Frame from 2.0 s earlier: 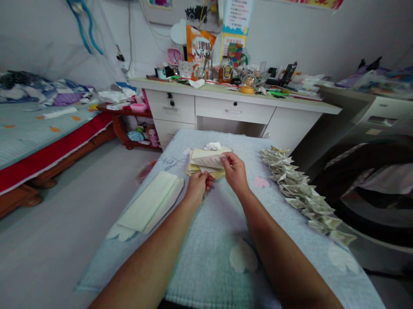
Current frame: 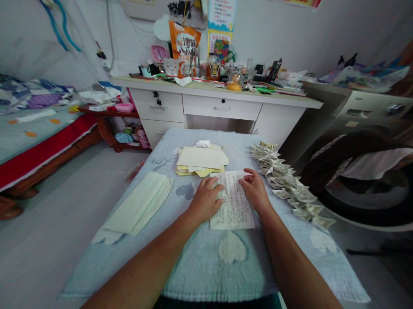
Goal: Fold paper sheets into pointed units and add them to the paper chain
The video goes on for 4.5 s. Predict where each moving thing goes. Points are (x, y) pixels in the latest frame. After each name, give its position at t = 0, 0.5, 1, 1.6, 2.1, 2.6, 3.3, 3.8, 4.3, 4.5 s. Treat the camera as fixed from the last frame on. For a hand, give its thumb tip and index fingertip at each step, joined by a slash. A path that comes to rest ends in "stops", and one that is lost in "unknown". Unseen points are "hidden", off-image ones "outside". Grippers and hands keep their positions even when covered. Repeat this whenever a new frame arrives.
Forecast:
white handwritten paper sheet: (232, 200) (232, 197) (224, 187) (224, 181) (220, 180) (218, 179) (216, 188) stops
left hand: (223, 200)/(226, 189) (217, 188)/(214, 177) (209, 181)/(207, 170) (208, 176)/(213, 175) (209, 193)/(212, 190) (208, 191)/(205, 193) (203, 190)/(200, 183) (203, 189)/(197, 172) (203, 193)/(202, 181) (202, 192)/(202, 182)
right hand: (240, 180)/(243, 171) (242, 178)/(244, 172) (241, 188)/(236, 180) (241, 184)/(238, 181) (235, 191)/(233, 187) (231, 192)/(228, 189) (231, 189)/(236, 182) (232, 185)/(238, 173) (228, 190)/(228, 180) (228, 189)/(227, 181)

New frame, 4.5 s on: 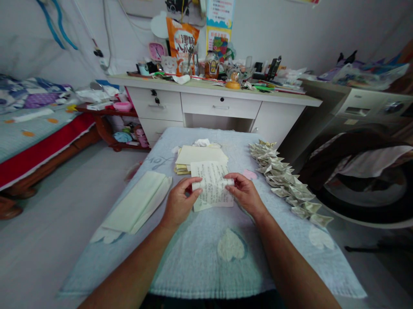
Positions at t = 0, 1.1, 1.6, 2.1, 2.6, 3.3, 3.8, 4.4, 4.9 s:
white handwritten paper sheet: (212, 185) (216, 196) (216, 195) (217, 195) (218, 193) (219, 196) (216, 194) (222, 190) (216, 186)
right hand: (226, 188)/(225, 179) (233, 205)/(225, 203) (229, 201)/(226, 197) (230, 200)/(236, 180) (226, 206)/(216, 203) (240, 211)/(239, 212) (219, 195)/(221, 176) (230, 184)/(230, 177) (225, 188)/(224, 181)

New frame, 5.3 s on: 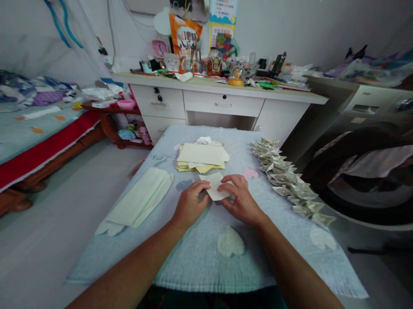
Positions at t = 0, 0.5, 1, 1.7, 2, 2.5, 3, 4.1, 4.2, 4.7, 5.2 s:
white handwritten paper sheet: (215, 186) (214, 195) stops
left hand: (207, 195)/(212, 189) (207, 200)/(211, 199) (199, 203)/(208, 203) (208, 201)/(208, 203) (207, 206)/(209, 205) (209, 206)/(209, 207) (208, 203)/(207, 204) stops
right hand: (224, 199)/(218, 190) (219, 217)/(219, 209) (218, 210)/(223, 215) (221, 204)/(224, 204) (218, 212)/(218, 208) (220, 207)/(223, 212) (221, 201)/(227, 206) (224, 207)/(229, 211) (223, 205)/(229, 210) (223, 202)/(226, 206) (223, 200)/(226, 204)

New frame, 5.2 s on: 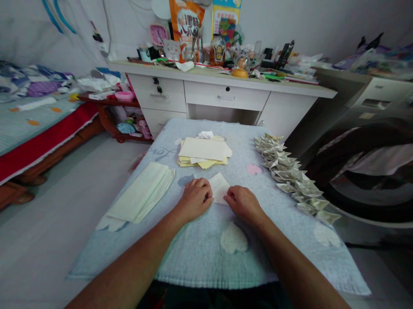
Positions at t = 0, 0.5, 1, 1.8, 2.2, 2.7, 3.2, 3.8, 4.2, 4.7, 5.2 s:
left hand: (211, 199)/(210, 199) (210, 199)/(213, 197) (208, 196)/(214, 194) (212, 198)/(213, 193) (212, 198)/(222, 194) (211, 198)/(222, 196) (210, 199)/(219, 187) (212, 197)/(216, 187) (211, 199)/(218, 188) (212, 200)/(221, 197) (211, 199)/(221, 197)
right hand: (226, 196)/(229, 200) (226, 196)/(230, 200) (226, 196)/(231, 200) (226, 196)/(230, 199) (226, 196)/(230, 200) (225, 195)/(228, 195) (226, 196)/(224, 198) (217, 199)/(223, 196) (219, 199)/(224, 196) (219, 198)/(229, 181) (232, 205)/(237, 175)

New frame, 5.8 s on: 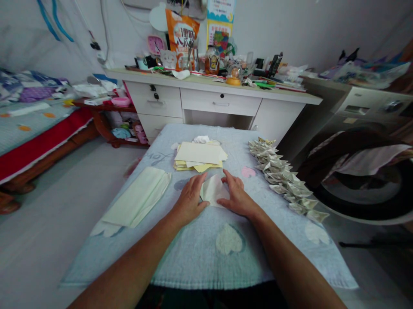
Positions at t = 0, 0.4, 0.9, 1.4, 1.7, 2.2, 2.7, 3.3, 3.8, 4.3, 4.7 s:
white handwritten paper sheet: (214, 191) (216, 197) (217, 188) (215, 202) (214, 202) (214, 201) (216, 200) (214, 201) stops
left hand: (207, 201)/(207, 173) (209, 203)/(203, 172) (210, 189)/(208, 190) (211, 193)/(207, 177) (209, 198)/(209, 180) (208, 200)/(208, 190) (209, 201)/(214, 192) (209, 201)/(212, 188) (209, 201)/(212, 189) (208, 201)/(213, 186) (209, 201)/(214, 190)
right hand: (220, 200)/(223, 170) (221, 194)/(220, 190) (220, 189)/(216, 183) (225, 189)/(220, 188) (221, 192)/(221, 190) (220, 194)/(221, 182) (219, 192)/(221, 183) (221, 197)/(217, 196) (217, 200)/(214, 202) (216, 202)/(215, 205) (220, 205)/(214, 205)

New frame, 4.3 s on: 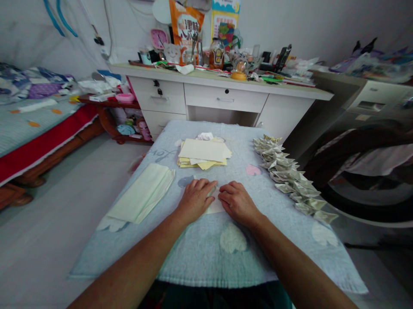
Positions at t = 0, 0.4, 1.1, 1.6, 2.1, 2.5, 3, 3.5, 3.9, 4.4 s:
left hand: (212, 198)/(217, 184) (213, 198)/(218, 188) (213, 198)/(217, 185) (213, 199)/(218, 187) (212, 198)/(218, 188) (212, 198)/(218, 188) (211, 198)/(218, 188) (211, 196)/(212, 185) (211, 206)/(211, 194) (205, 196)/(206, 196)
right hand: (220, 200)/(219, 203) (224, 203)/(218, 202) (226, 203)/(219, 202) (225, 204)/(221, 205) (227, 206)/(220, 203) (232, 211)/(221, 201) (244, 218)/(239, 214) (222, 195)/(219, 193) (220, 196)/(216, 196) (221, 198)/(216, 197)

